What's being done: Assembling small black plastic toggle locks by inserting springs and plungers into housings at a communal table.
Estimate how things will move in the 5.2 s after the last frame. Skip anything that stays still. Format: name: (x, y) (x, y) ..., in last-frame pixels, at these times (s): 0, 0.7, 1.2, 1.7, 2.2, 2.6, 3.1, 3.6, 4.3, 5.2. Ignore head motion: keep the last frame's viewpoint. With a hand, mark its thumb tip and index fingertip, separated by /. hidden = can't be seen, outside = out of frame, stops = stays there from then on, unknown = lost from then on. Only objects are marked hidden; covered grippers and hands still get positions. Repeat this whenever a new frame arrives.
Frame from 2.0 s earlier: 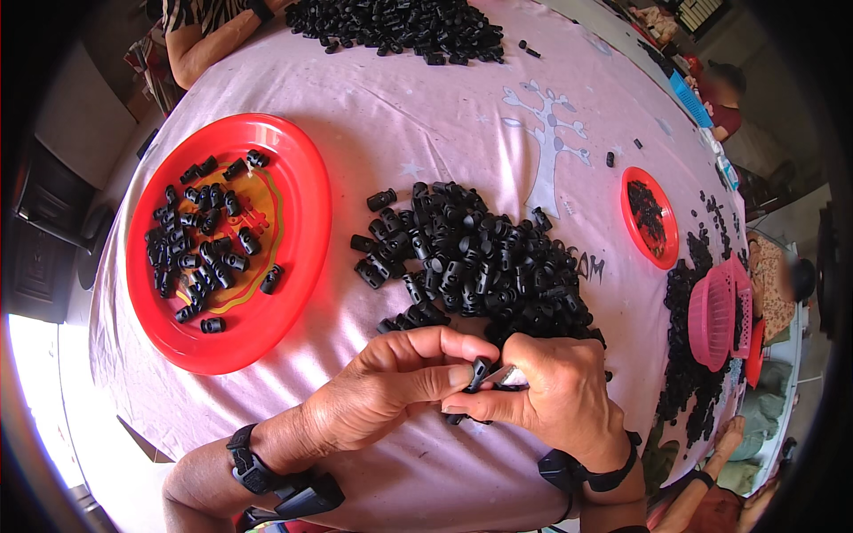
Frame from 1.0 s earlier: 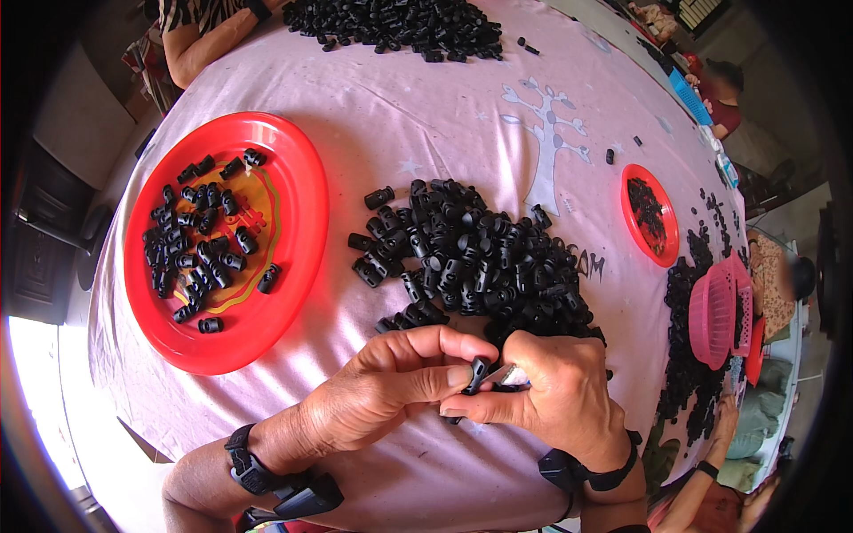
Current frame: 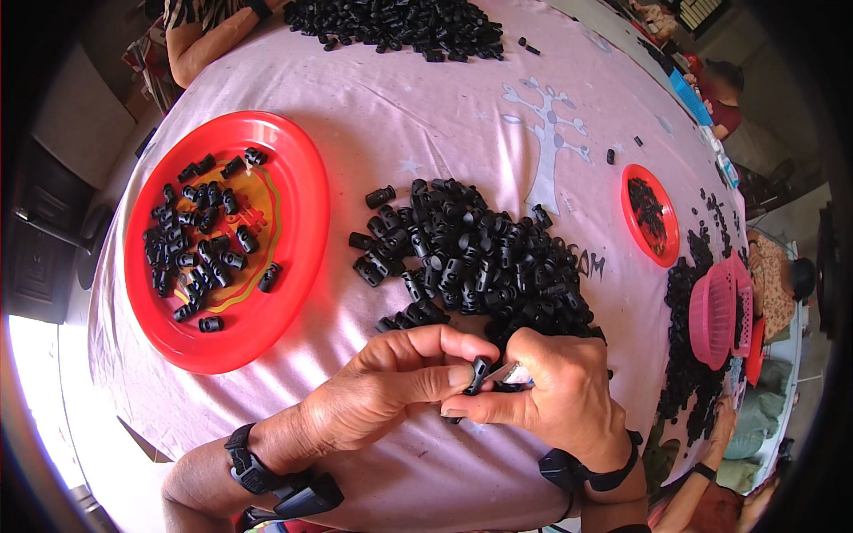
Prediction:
black plastic toggle lock: (478, 374) (478, 374) (477, 373) (476, 373) (476, 370) (475, 370) (476, 371) (473, 366) (475, 354) (472, 359)
small metal trimming knife: (512, 374) (511, 373) (512, 374) (510, 375) (516, 374) (538, 382) (545, 375) (538, 381) (540, 379) (538, 409)
left hand: (468, 375)/(493, 351) (465, 374)/(489, 353) (464, 375)/(490, 352) (465, 373)/(490, 349) (464, 369)/(489, 345) (461, 367)/(483, 351) (459, 361)/(484, 347) (450, 343)/(482, 347) (453, 344)/(481, 333) (457, 350)/(480, 345)
right hand: (450, 408)/(532, 383) (453, 407)/(528, 382) (452, 407)/(530, 382) (450, 407)/(528, 383) (458, 401)/(519, 375) (489, 383)/(494, 354) (498, 370)/(496, 354) (502, 383)/(495, 347) (489, 374)/(503, 346) (475, 388)/(487, 365)

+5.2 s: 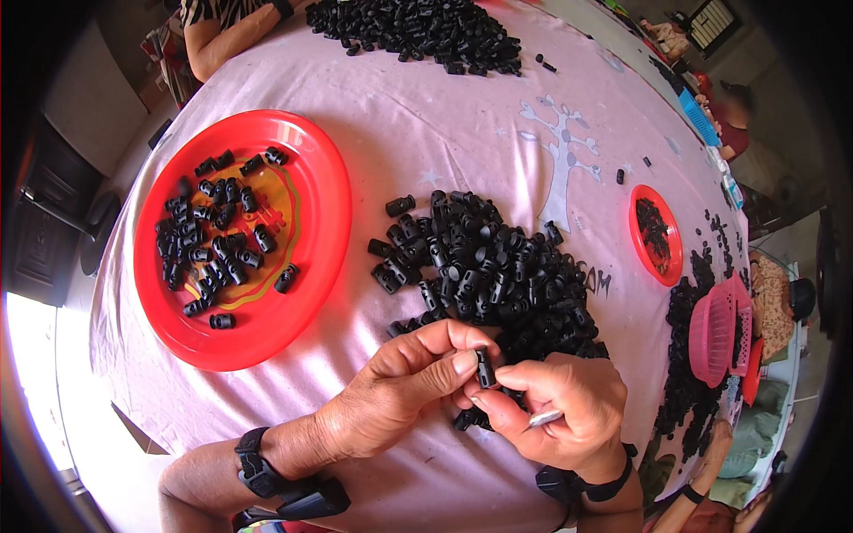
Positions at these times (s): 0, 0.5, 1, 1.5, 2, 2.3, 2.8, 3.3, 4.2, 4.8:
black plastic toggle lock: (485, 368) (486, 370) (487, 381) (488, 383) (488, 385) (489, 385) (487, 385) stops
small metal trimming knife: (546, 417) (538, 429) (519, 382) (519, 384) (518, 385) (519, 386) (514, 386) (514, 389) (515, 395) (544, 398)
left hand: (471, 358)/(492, 354) (473, 359)/(496, 354) (479, 366)/(507, 362) (483, 372)/(508, 367) (487, 373)/(508, 372) (485, 373)/(509, 372) (482, 373)/(506, 369) (483, 375)/(506, 372) (481, 381)/(506, 378) (474, 372)/(502, 374)
right hand: (486, 395)/(500, 374) (483, 401)/(503, 388) (460, 416)/(521, 382) (457, 415)/(524, 384) (455, 417)/(527, 388) (455, 420)/(530, 389) (454, 421)/(533, 393) (454, 420)/(531, 396) (453, 426)/(531, 401) (487, 395)/(501, 368)

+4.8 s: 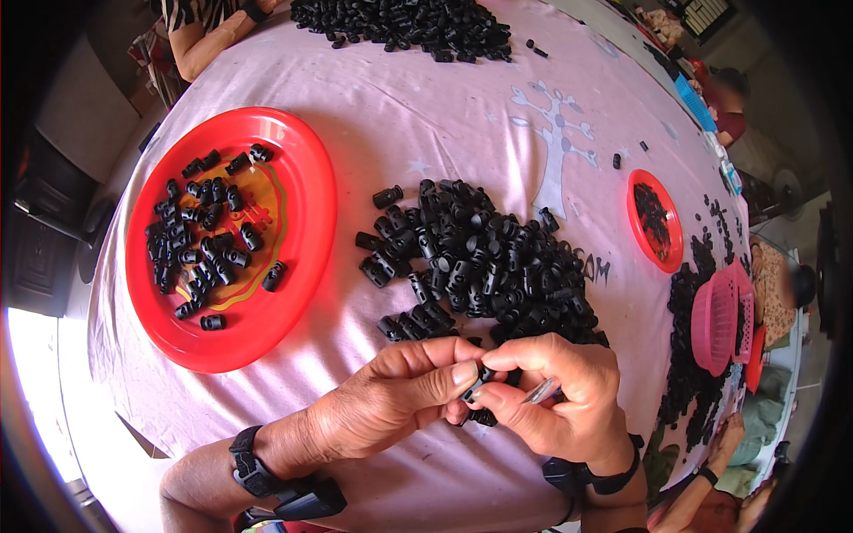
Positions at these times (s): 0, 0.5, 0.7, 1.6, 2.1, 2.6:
black plastic toggle lock: (477, 382) (477, 389) (483, 377) (486, 371) (484, 360) (477, 357)
small metal trimming knife: (541, 392) (549, 389) (555, 382) (551, 386) (555, 389) (533, 414)
left hand: (468, 367)/(498, 368) (469, 365)/(500, 374) (469, 352)/(497, 351) (464, 355)/(474, 350) (464, 355)/(483, 337) (465, 356)/(484, 337)
right hand: (482, 390)/(496, 361) (500, 385)/(492, 363) (503, 375)/(501, 360) (497, 378)/(501, 357) (497, 378)/(506, 355) (503, 370)/(498, 359)

